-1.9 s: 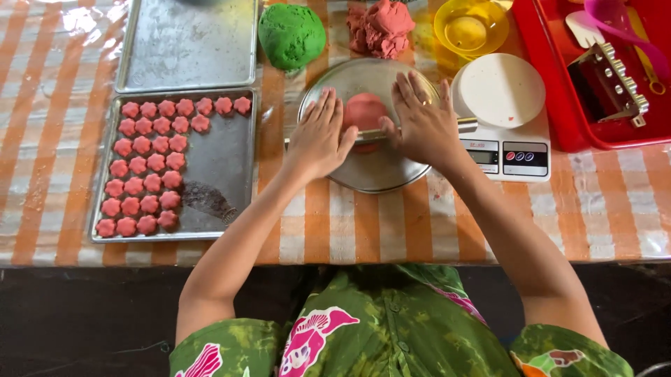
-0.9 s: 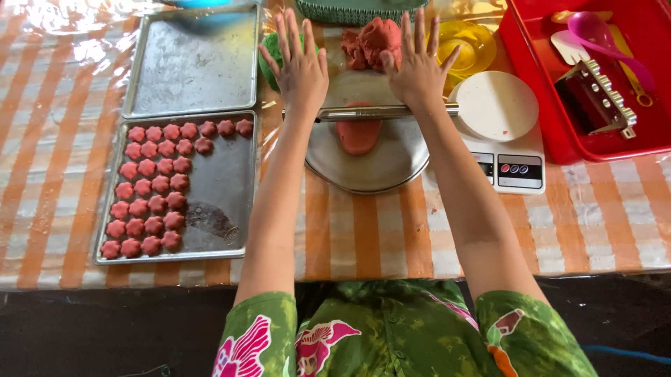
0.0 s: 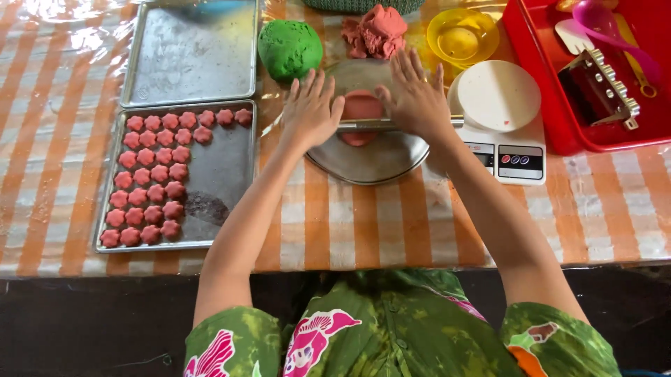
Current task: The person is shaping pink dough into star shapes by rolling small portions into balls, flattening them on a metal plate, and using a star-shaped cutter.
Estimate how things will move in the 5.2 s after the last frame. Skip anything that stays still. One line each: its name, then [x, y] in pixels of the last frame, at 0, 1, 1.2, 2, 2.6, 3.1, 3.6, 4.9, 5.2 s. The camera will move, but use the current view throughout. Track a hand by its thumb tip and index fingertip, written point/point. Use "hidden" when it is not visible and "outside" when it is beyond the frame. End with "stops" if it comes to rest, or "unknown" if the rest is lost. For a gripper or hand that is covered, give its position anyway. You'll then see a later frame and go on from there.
steel rolling pin: [373, 125] [378, 164] [376, 167] [373, 181] [373, 179] [375, 179] [380, 141] [367, 126] [368, 132]
flattened piece of pink dough: [360, 117] [359, 125] [358, 125] [370, 63] [360, 131] [361, 109] [356, 121] [356, 126] [355, 127]
left hand: [345, 96]/[331, 77] [365, 115]/[361, 93] [363, 114]/[361, 90] [378, 59]/[361, 67] [362, 156]/[367, 145] [368, 123]/[372, 120] [342, 123]/[343, 107] [338, 108]/[327, 88] [340, 123]/[328, 101]
right hand: [378, 85]/[393, 53] [388, 174]/[388, 153] [386, 178]/[388, 157] [393, 184]/[388, 167] [386, 188]/[382, 165] [387, 187]/[386, 167] [388, 148]/[389, 133] [370, 99]/[378, 73] [373, 114]/[379, 92]

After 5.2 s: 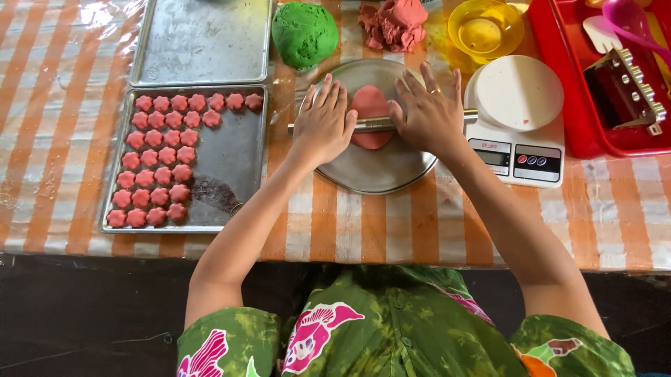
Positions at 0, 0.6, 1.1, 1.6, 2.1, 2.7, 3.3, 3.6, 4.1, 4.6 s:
steel rolling pin: [383, 123] [384, 137] [387, 150] [388, 165] [381, 128] [381, 98] [378, 120] [382, 123] [384, 141] [383, 159]
flattened piece of pink dough: [370, 117] [372, 120] [372, 121] [372, 123] [368, 126] [370, 125] [368, 146] stops
round metal plate: [370, 126] [370, 126] [370, 126] [370, 126] [370, 128] [374, 127] [371, 149] stops
left hand: [355, 112]/[343, 88] [356, 143]/[350, 121] [352, 167]/[353, 138] [357, 197]/[354, 161] [361, 112]/[348, 85] [331, 24]/outside [340, 62]/[344, 44] [335, 85]/[335, 65] [348, 122]/[341, 102] [353, 163]/[349, 134]
right hand: [390, 104]/[397, 81] [391, 134]/[398, 108] [396, 156]/[400, 121] [403, 179]/[401, 145] [386, 101]/[393, 62] outside [397, 45]/[403, 21] [396, 62]/[405, 42] [392, 106]/[396, 75] [397, 144]/[398, 117]

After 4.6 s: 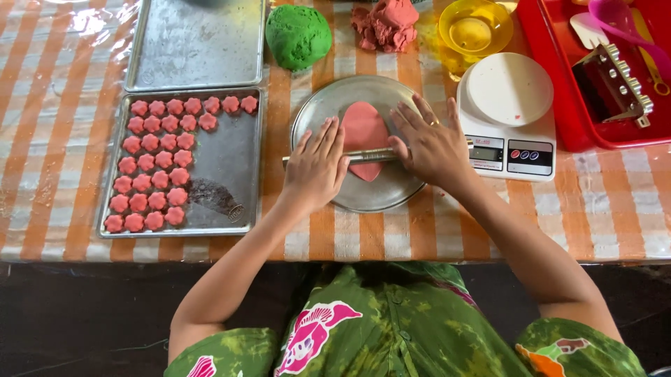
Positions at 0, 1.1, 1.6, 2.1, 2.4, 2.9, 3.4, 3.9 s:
steel rolling pin: [377, 155] [372, 104] [369, 80] [371, 87] [376, 99] [376, 120] [379, 141] [382, 166]
flattened piece of pink dough: [364, 140] [364, 111] stops
round metal plate: [362, 143] [366, 114] stops
left hand: [347, 159]/[344, 131] [343, 79]/[340, 39] [307, 1]/outside [334, 41]/[336, 16] [347, 75]/[337, 53] [352, 129]/[339, 97] [347, 182]/[343, 140] [367, 85]/[374, 71]
right hand: [390, 139]/[391, 113] [377, 65]/[398, 15] outside [401, 10]/outside [392, 52]/[402, 17] [389, 105]/[392, 86] [401, 152]/[404, 122] [405, 171]/[405, 152]

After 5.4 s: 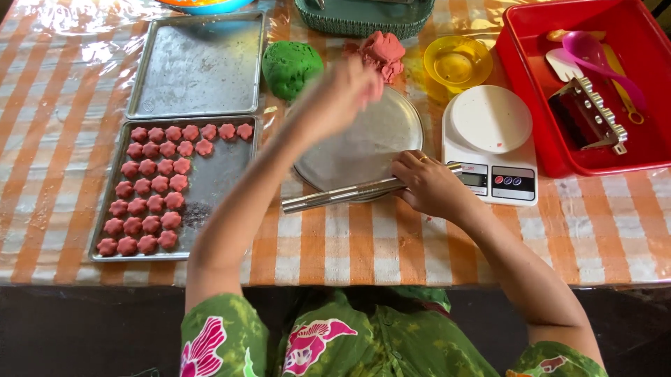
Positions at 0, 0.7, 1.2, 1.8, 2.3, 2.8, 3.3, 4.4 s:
steel rolling pin: [372, 188] [377, 182] [363, 119] [359, 117] [360, 134] [361, 146] [364, 158] [366, 192]
flattened piece of pink dough: [369, 89] [355, 133] [353, 131] [351, 133] [350, 134] stops
left hand: [351, 90]/[366, 99] [375, 109]/[368, 89] [341, 88]/[329, 85] [333, 82]/[332, 65] [331, 118]/[324, 101] [335, 151]/[326, 123] [332, 185]/[329, 149] [359, 105]/[358, 98]
right hand: [398, 189]/[398, 178] [401, 185]/[399, 168] [373, 128]/[387, 117] [371, 76]/[383, 59] [373, 113]/[380, 81] [376, 142]/[380, 111] [388, 167]/[383, 133] [393, 191]/[387, 181]

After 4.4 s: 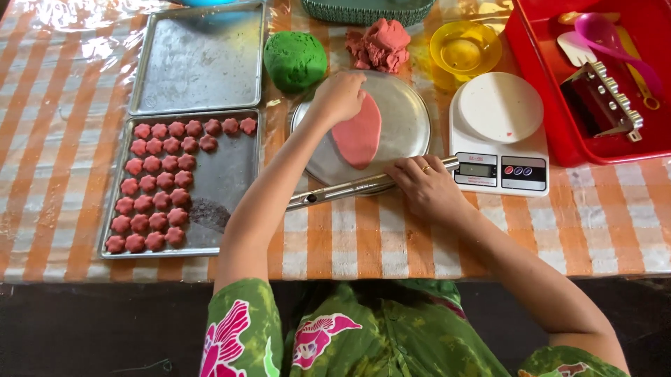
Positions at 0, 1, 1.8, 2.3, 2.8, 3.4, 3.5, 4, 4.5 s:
steel rolling pin: [372, 183] [372, 184] [460, 123] [570, 30] [557, 35] [539, 43] hidden hidden hidden
metal multi-star cutter with black handle: [601, 102] [601, 102] [601, 102] [593, 96] [586, 91] [625, 26] [504, 64] [365, 133] [363, 135]
left hand: [364, 95]/[363, 88] [361, 169]/[359, 158] [382, 132]/[371, 93] [390, 136]/[374, 102] [375, 116]/[360, 87] [363, 205]/[337, 162] stops
right hand: [400, 182]/[394, 172] [401, 182]/[393, 175] [523, 151]/[509, 127] [572, 74]/[578, 70] [583, 96]/[562, 95] [581, 32]/[618, 18] [505, 68]/[503, 54] [358, 125]/[359, 124] [356, 127]/[357, 127]

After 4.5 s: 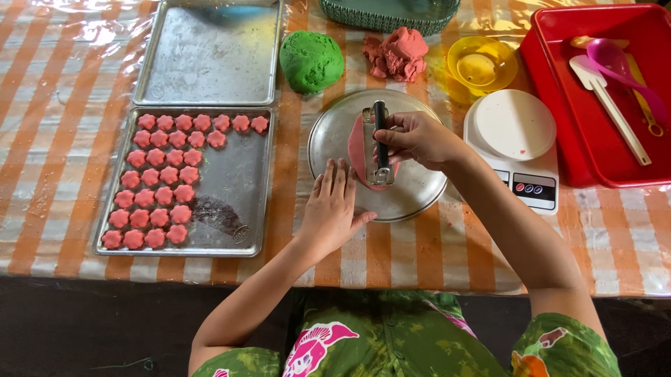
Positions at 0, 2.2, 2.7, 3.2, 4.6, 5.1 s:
left hand: [375, 215]/[351, 171] [441, 147]/[446, 95] [440, 139]/[441, 91] [365, 164]/[338, 112] [367, 175]/[361, 130] [353, 169]/[361, 132]

